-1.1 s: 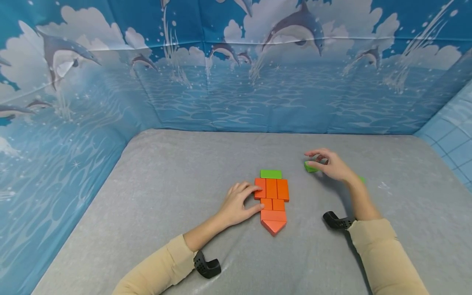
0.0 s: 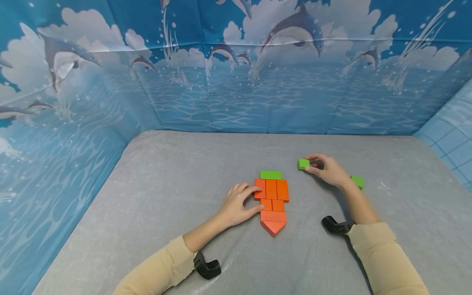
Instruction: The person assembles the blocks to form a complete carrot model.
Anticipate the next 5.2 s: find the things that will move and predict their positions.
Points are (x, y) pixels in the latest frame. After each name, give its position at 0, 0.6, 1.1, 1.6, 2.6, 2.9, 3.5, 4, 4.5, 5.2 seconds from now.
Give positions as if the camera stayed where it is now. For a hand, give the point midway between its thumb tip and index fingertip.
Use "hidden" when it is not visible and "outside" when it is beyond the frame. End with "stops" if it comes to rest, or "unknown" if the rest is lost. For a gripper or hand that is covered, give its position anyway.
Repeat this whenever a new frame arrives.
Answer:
small green square block: (304, 164) (284, 166) (284, 167) (283, 168) (283, 169) (283, 169) (283, 169) (283, 169) (283, 169) hidden
small green square block: (358, 182) (358, 182) (358, 182) (358, 182) (358, 182) (358, 182) (356, 182) (327, 167) (278, 159) (259, 165)
right hand: (313, 163) (293, 167) (293, 169) (293, 171) (345, 173) (360, 179) (366, 182) (335, 167) (286, 159) (268, 163)

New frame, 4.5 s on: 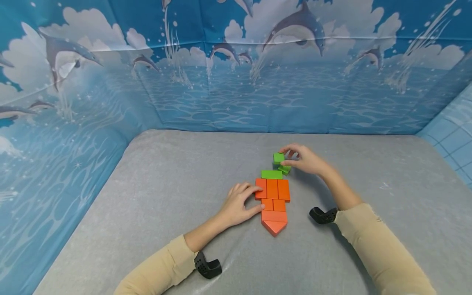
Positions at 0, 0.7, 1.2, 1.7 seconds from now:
small green square block: (279, 159) (260, 164) (260, 166) hidden
right hand: (287, 158) (269, 163) (270, 163) unknown

